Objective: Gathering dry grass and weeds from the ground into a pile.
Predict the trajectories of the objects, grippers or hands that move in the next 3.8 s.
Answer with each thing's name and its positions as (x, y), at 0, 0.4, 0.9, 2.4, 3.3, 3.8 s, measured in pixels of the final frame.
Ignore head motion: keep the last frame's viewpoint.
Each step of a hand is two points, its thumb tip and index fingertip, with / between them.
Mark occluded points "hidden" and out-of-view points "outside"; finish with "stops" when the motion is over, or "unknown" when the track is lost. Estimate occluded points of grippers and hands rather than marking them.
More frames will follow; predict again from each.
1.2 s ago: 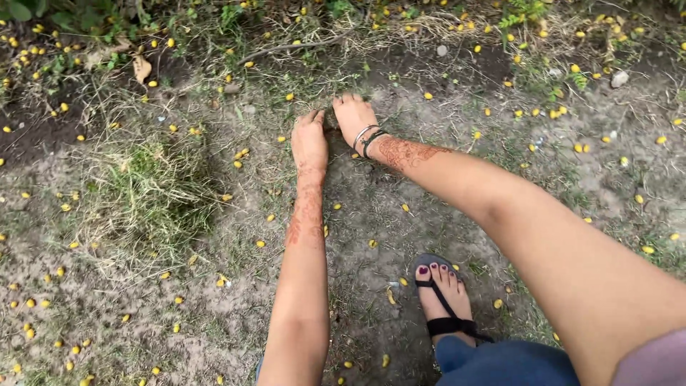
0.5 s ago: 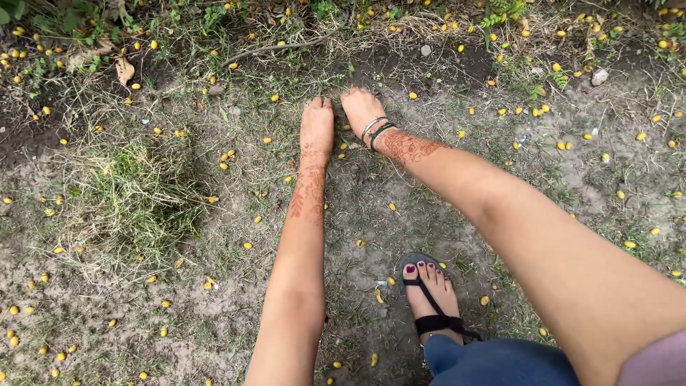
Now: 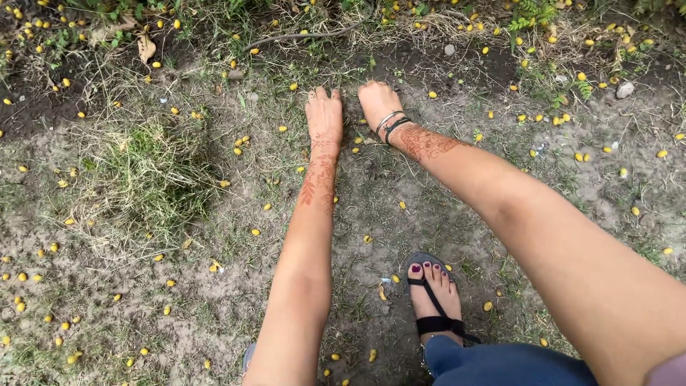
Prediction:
bundle of dry grass and weeds: (153, 182) (153, 182) (153, 182) (153, 182) (155, 159) (201, 29)
left hand: (331, 104)/(331, 92) (333, 98)/(335, 98) (338, 94)/(334, 89) (72, 215)/(16, 218) (99, 188)/(104, 164) (124, 31)/(144, 11)
right hand: (373, 101)/(369, 97) (370, 96)/(366, 93) (368, 86)/(363, 81) (190, 193)/(185, 116) (145, 191)/(150, 174) (190, 64)/(190, 55)

